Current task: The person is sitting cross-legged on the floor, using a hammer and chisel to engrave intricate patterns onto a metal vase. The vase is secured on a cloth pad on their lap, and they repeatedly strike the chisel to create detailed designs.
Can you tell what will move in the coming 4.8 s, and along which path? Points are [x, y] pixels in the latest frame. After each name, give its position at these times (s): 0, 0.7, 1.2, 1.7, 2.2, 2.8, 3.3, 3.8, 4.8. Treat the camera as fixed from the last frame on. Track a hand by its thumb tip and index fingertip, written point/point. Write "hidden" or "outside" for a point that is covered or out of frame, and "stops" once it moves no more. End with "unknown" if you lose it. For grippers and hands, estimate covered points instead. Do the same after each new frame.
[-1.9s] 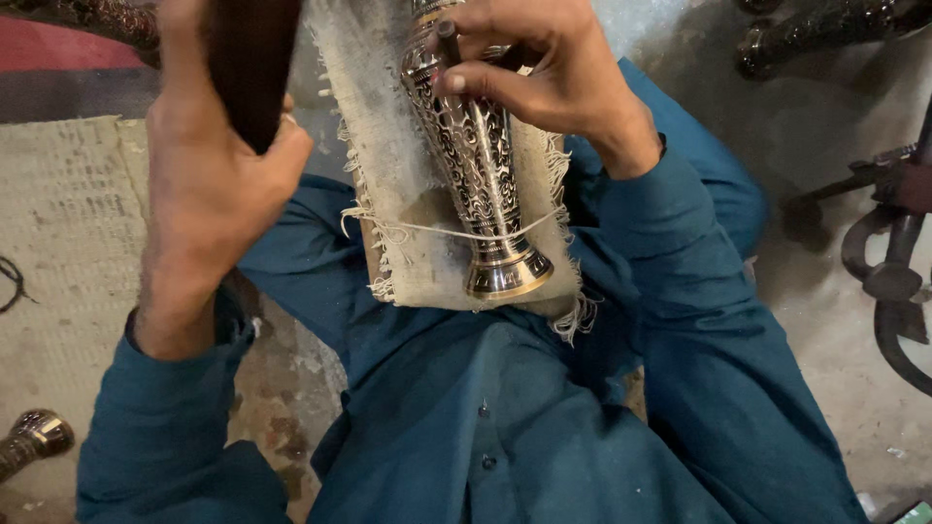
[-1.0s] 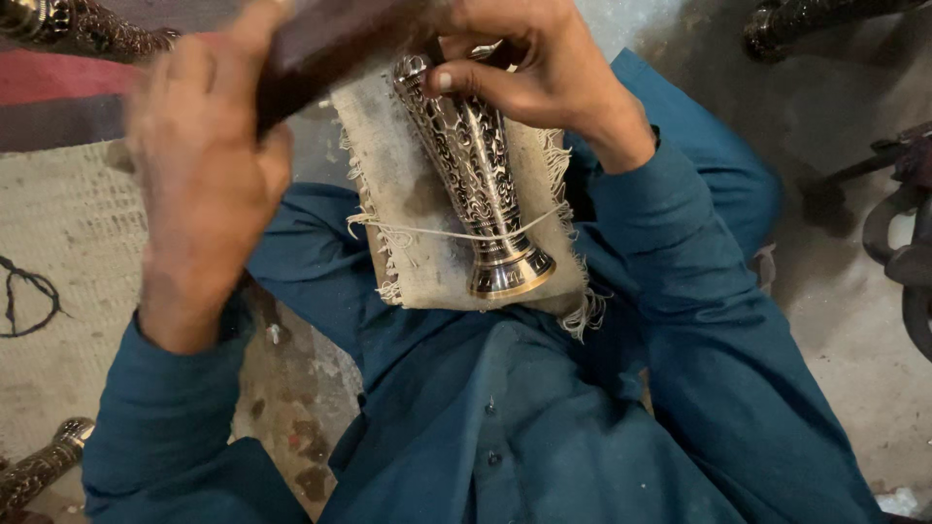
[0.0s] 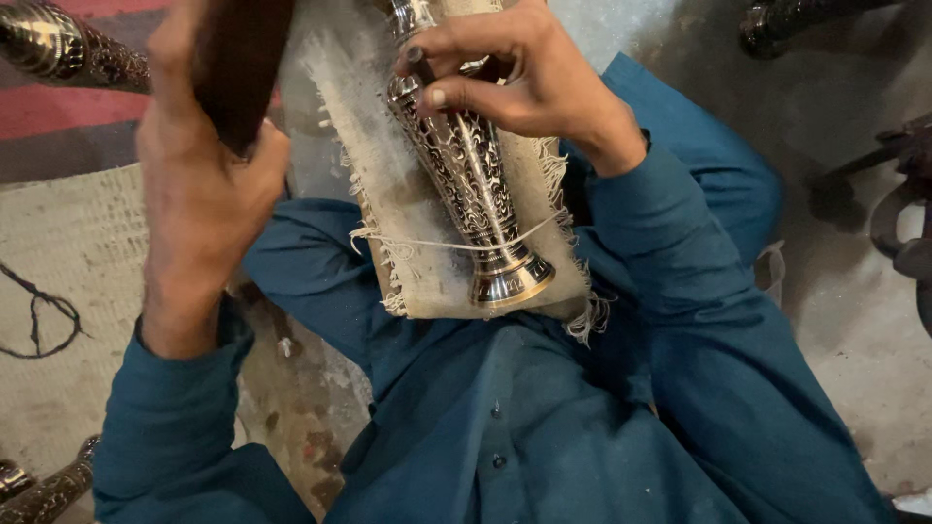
dark wooden mallet stick: [242, 65] [238, 104] [258, 52] [232, 123] [257, 177] [278, 169] [281, 155] [256, 164] [310, 126]
small metal chisel: [424, 73] [452, 66] [449, 72] [482, 41] [417, 75] hidden hidden hidden [438, 60]
left hand: [266, 129]/[230, 16] [339, 157]/[293, 94] [240, 90]/[233, 21] [319, 177]/[255, 107] [338, 230]/[271, 181] [285, 196]/[233, 148] [281, 177]/[217, 119] [287, 184]/[232, 122] [295, 181]/[261, 132]
right hand: [432, 99]/[417, 60] [454, 95]/[440, 58] [453, 98]/[444, 60] [487, 48]/[493, 52] [433, 95]/[430, 90] [420, 91]/[420, 94] [432, 88]/[427, 88] [441, 86]/[435, 87] [453, 74]/[453, 63]

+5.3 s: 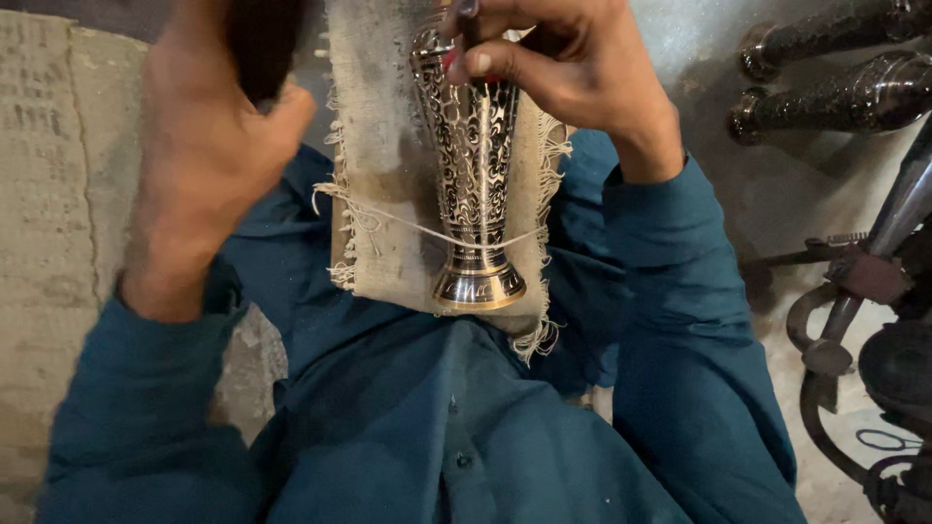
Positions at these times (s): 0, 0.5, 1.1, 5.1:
dark wooden mallet stick: [265, 44] [223, 22] [207, 49] outside
small metal chisel: [467, 29] [555, 12] [579, 52] [583, 5]
left hand: [276, 80]/[257, 13] [258, 94]/outside [353, 134]/[304, 82] outside
right hand: [469, 58]/[471, 48] outside [555, 61]/[571, 38] [567, 17]/outside

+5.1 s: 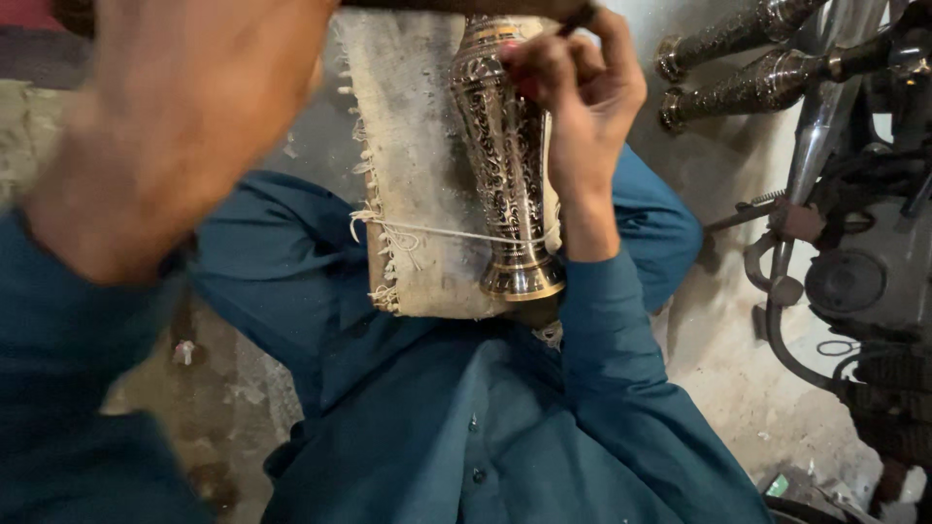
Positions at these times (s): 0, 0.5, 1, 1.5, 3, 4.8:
dark wooden mallet stick: [393, 4] [361, 81] [341, 47] [386, 43] [384, 24] outside
small metal chisel: [565, 32] [534, 53] [528, 57] [523, 62] [525, 60] [545, 49]
left hand: [266, 20]/outside [405, 139]/[376, 79] [330, 75]/[338, 20] [328, 87]/[304, 65] [306, 38]/[302, 25] [346, 11]/outside
right hand: [553, 43]/[559, 17] [522, 68]/[532, 31] [509, 73]/[531, 32] [505, 78]/[529, 22] [519, 67]/[527, 37] [531, 61]/[546, 29]

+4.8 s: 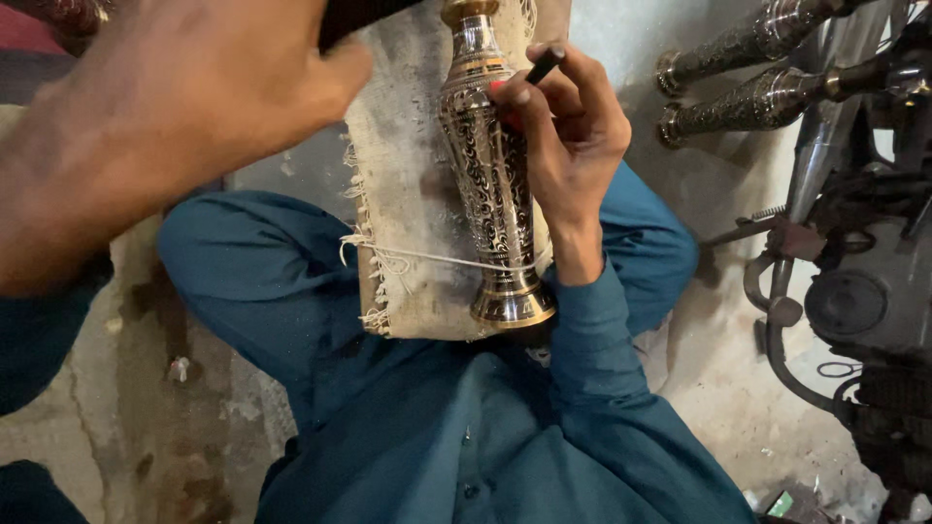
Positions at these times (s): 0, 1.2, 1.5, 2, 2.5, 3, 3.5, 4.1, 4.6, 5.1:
dark wooden mallet stick: [354, 15] hidden hidden hidden hidden [283, 74] [369, 54] [348, 26] [314, 30] [370, 32]
small metal chisel: [537, 71] [522, 71] [518, 71] [528, 65] [506, 63] [544, 94] [524, 92] [528, 81] [521, 84] [521, 84]
right hand: [524, 83]/[539, 52] [507, 85]/[524, 50] [509, 84]/[528, 39] [515, 78]/[532, 39] [496, 81]/[506, 48] [534, 102]/[544, 76] [510, 106]/[525, 76] [511, 92]/[525, 63] [502, 98]/[518, 63] [503, 96]/[519, 62]

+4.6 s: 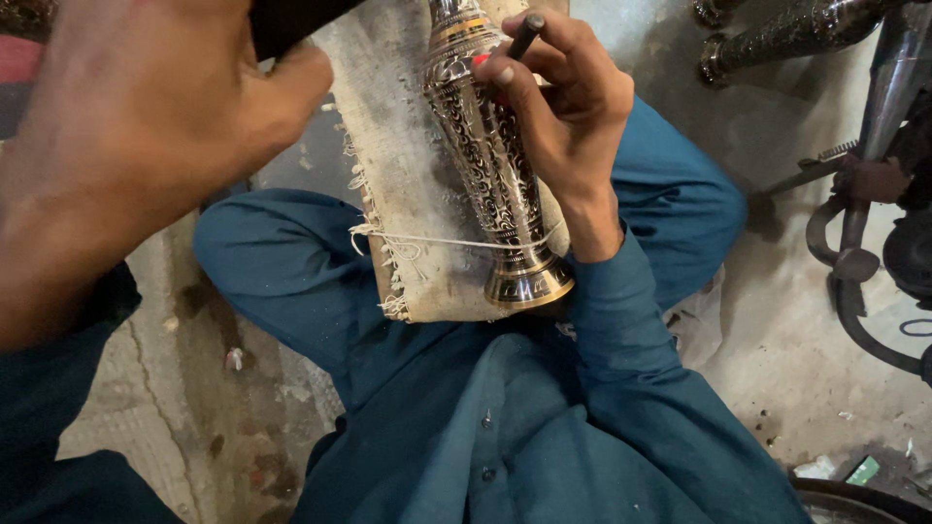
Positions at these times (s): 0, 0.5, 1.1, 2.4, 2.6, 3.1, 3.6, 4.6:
dark wooden mallet stick: [294, 20] [345, 13] [310, 13] [347, 7] [352, 6] [316, 98] [297, 59] [337, 57]
small metal chisel: [520, 44] [520, 43] [521, 40] [522, 40] [536, 37] [512, 67] [507, 61] [505, 61]
left hand: [303, 72]/[275, 25] [258, 58]/[273, 25] [265, 63]/[248, 35] unknown
right hand: [501, 62]/[514, 20] [503, 59]/[515, 19] [511, 57]/[520, 14] [512, 57]/[517, 18] [524, 50]/[529, 17] [500, 78]/[509, 47] [493, 71]/[509, 30] [493, 73]/[507, 33]

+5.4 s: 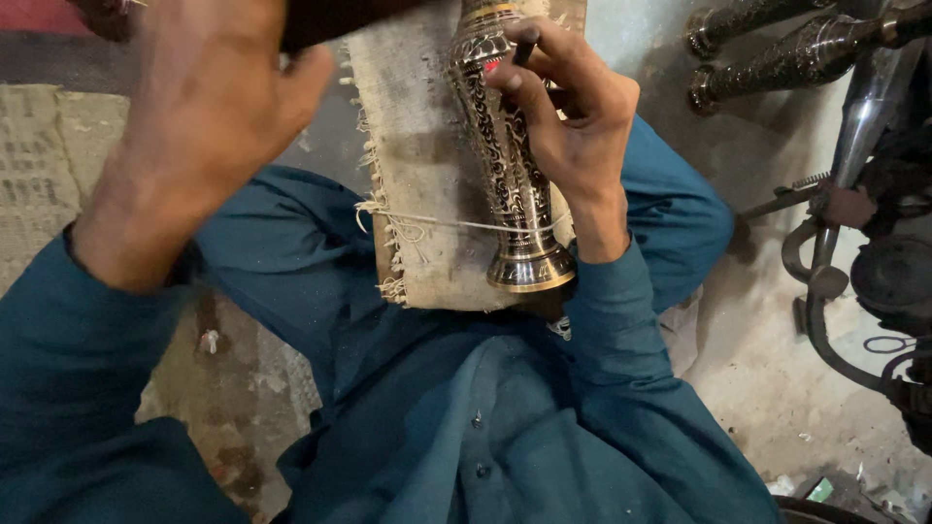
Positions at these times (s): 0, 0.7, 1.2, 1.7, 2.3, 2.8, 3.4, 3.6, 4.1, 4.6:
dark wooden mallet stick: [342, 19] [390, 1] [345, 79] [286, 176] [325, 113] [360, 84] [315, 83] [305, 82] [351, 74] [307, 66]
small metal chisel: [521, 54] [524, 52] [616, 6] [461, 42] stops
left hand: [294, 54]/[294, 19] [290, 48]/outside [313, 162]/[297, 73] [337, 230]/[304, 201] [353, 185]/[296, 119] [352, 160]/[302, 73] [333, 141]/[279, 66] [330, 137]/[284, 71] [330, 141]/[308, 58] [335, 134]/[294, 58]
right hand: [512, 66]/[520, 21] [513, 63]/[527, 24] [610, 9]/outside [467, 74]/[462, 28] [458, 70]/[456, 27] [461, 68]/[455, 28] [465, 71]/[458, 32] [467, 73]/[454, 31] [469, 79]/[461, 40] [471, 66]/[451, 24]

